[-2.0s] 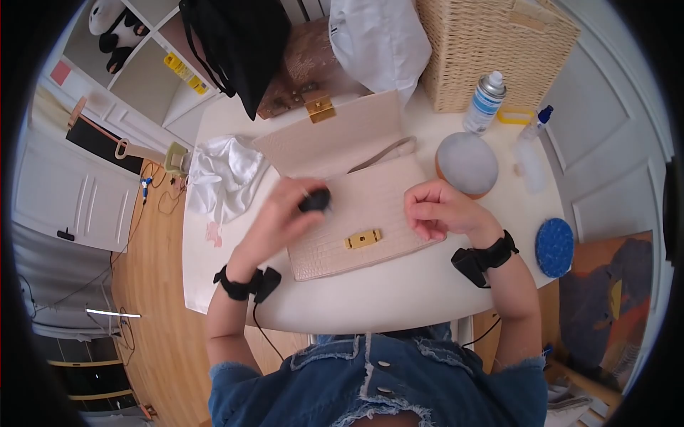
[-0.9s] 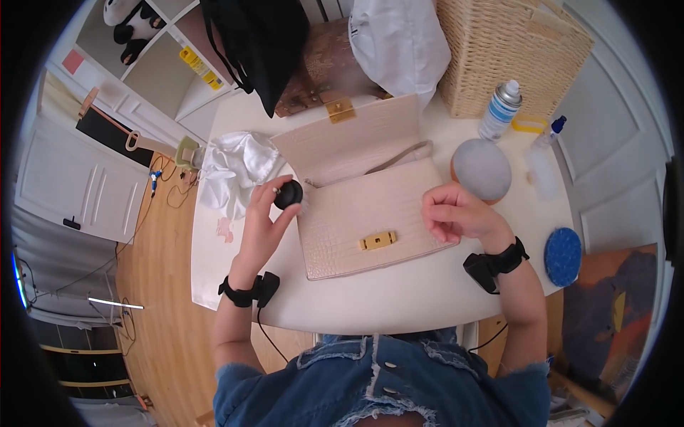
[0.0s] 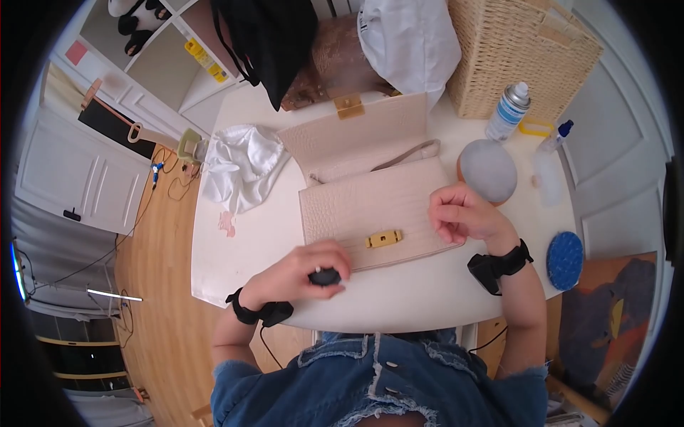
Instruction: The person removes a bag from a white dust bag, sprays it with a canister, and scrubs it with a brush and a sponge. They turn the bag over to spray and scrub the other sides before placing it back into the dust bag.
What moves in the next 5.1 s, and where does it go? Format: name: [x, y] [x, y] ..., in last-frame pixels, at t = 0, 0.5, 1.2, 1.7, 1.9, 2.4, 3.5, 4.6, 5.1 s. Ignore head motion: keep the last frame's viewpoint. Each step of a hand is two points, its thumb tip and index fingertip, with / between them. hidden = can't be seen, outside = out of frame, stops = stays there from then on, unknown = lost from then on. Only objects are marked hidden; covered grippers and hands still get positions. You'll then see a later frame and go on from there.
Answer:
round black brush with white bristles: [325, 275] [324, 264] [317, 266] [311, 228] [319, 276] [297, 191] [312, 242] [301, 198] [325, 249]
left hand: [339, 289]/[343, 279] [339, 275]/[339, 265] [333, 285]/[333, 273] [328, 240]/[325, 230] [336, 293]/[336, 282] [316, 195]/[310, 185] [331, 258]/[328, 244] [323, 206]/[317, 195] [346, 266]/[343, 251]

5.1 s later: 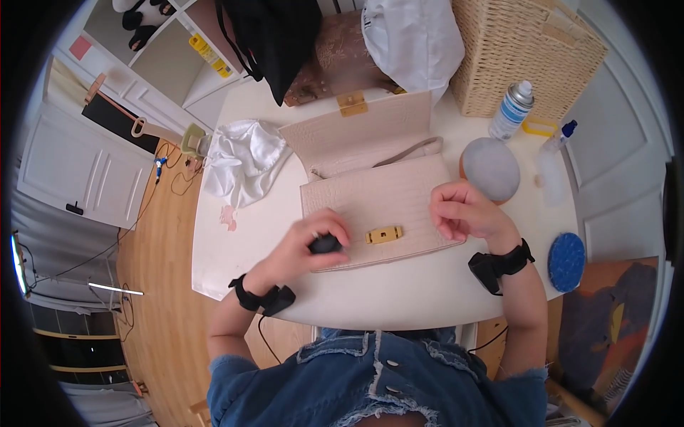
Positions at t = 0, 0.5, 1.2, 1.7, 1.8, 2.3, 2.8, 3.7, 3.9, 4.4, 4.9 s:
round black brush with white bristles: [325, 243] [309, 197] [297, 179] [335, 261] [321, 227] [316, 223] [302, 225] [303, 175] [290, 212] [371, 173] [436, 151]
left hand: [346, 261]/[343, 246] [327, 205]/[320, 192] [314, 192]/[307, 172] [349, 281]/[357, 260] [337, 241]/[336, 219] [334, 244]/[333, 212] [276, 189]/[291, 170] [295, 190]/[304, 176] [292, 190]/[302, 178] [296, 192]/[306, 183] [293, 195]/[303, 187]
right hand: [434, 208]/[441, 222] [435, 208]/[442, 222] [435, 209]/[441, 223] [434, 208]/[440, 223] [435, 208]/[441, 223] [433, 218]/[437, 228] [310, 245]/[291, 209] [303, 199]/[298, 172] [296, 232]/[282, 203] [368, 190]/[370, 164] [431, 163]/[437, 139]

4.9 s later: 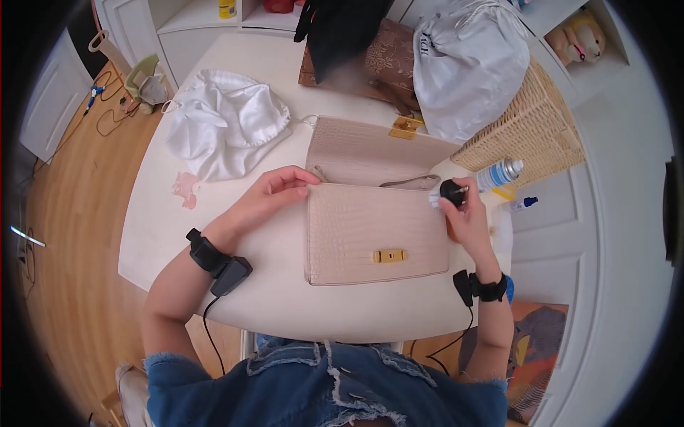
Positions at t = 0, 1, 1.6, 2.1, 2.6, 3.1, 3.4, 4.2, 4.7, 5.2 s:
round black brush with white bristles: [450, 193] [456, 226] [449, 252] [420, 257] [339, 263] [414, 236] [339, 245] [396, 193] [373, 218] [419, 261]
left hand: [306, 192]/[318, 185] [307, 190]/[317, 185] [307, 190]/[318, 184] [307, 190]/[318, 185] [307, 190]/[318, 184] [307, 190]/[324, 161] [307, 194]/[323, 152] stops
right hand: [442, 202]/[454, 184] [449, 243]/[458, 218] [439, 265]/[452, 242] [413, 272]/[429, 246] [335, 288]/[342, 250] [405, 251]/[419, 229] [337, 268]/[339, 241] [397, 206]/[407, 182] [375, 234]/[382, 206] [421, 271]/[423, 242]

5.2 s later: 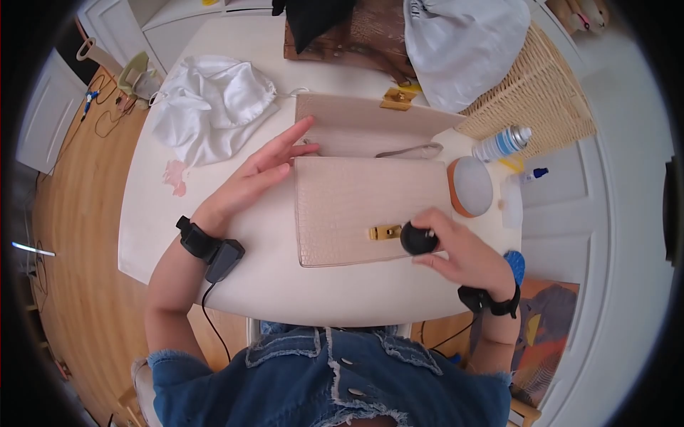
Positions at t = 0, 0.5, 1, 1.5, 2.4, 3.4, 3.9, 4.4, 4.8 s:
round black brush with white bristles: [418, 238] [431, 236] [461, 192] [463, 198] [422, 237] [436, 222] [432, 175] [448, 164] [374, 177]
right hand: [421, 249]/[421, 216] [432, 253]/[431, 221] [455, 209]/[467, 184] [458, 211]/[465, 180] [418, 259]/[431, 219] [423, 240]/[438, 205] [423, 200]/[424, 166] [435, 179]/[441, 154] [370, 200]/[371, 161]

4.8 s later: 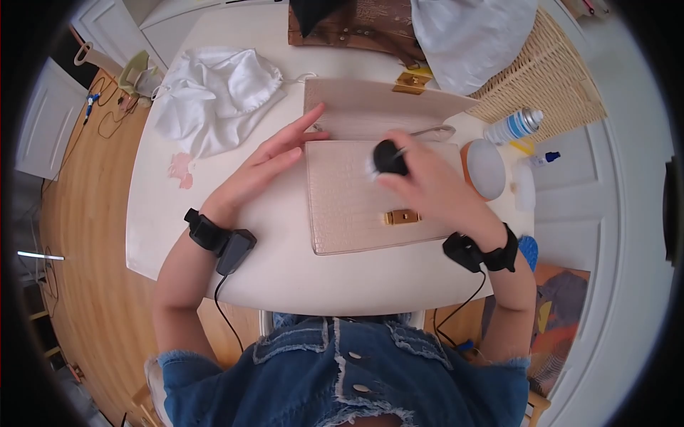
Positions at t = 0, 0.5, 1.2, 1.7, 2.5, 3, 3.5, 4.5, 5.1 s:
round black brush with white bristles: [389, 159] [320, 140] [294, 147] [336, 193] [373, 205] [414, 212] [455, 218] hidden hidden
left hand: [302, 151]/[322, 110] [279, 130]/[315, 106] [267, 119]/[311, 100] [267, 120]/[312, 103] unknown
right hand: [385, 183]/[385, 143] [325, 157]/[328, 122] [310, 171]/[307, 131] [366, 210]/[356, 165] [385, 226]/[385, 176] [414, 238]/[419, 192] [431, 245]/[436, 199] [499, 187]/[517, 181] [511, 169]/[510, 170]

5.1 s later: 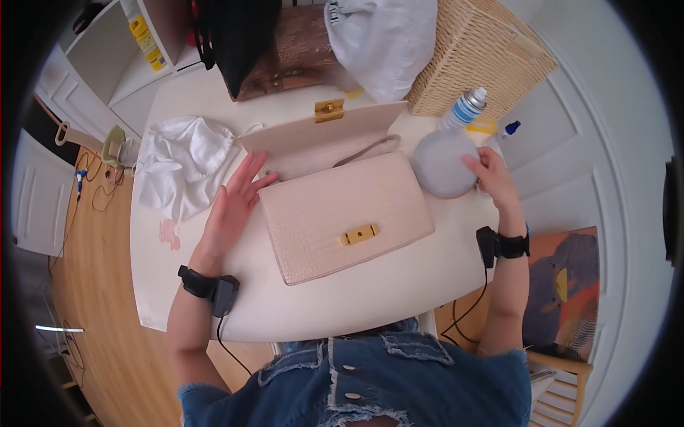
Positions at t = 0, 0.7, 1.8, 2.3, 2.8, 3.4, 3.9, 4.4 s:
round gray and orange sponge: [445, 163] [416, 168] [417, 159] [403, 168] [415, 196] [437, 191] [409, 184] [373, 184]
right hand: [465, 156]/[468, 157] [436, 165]/[442, 152] [436, 158]/[446, 146] [426, 167]/[437, 150] [443, 188]/[450, 170] [459, 190]/[468, 171] [437, 178]/[447, 158] [399, 175]/[405, 153]

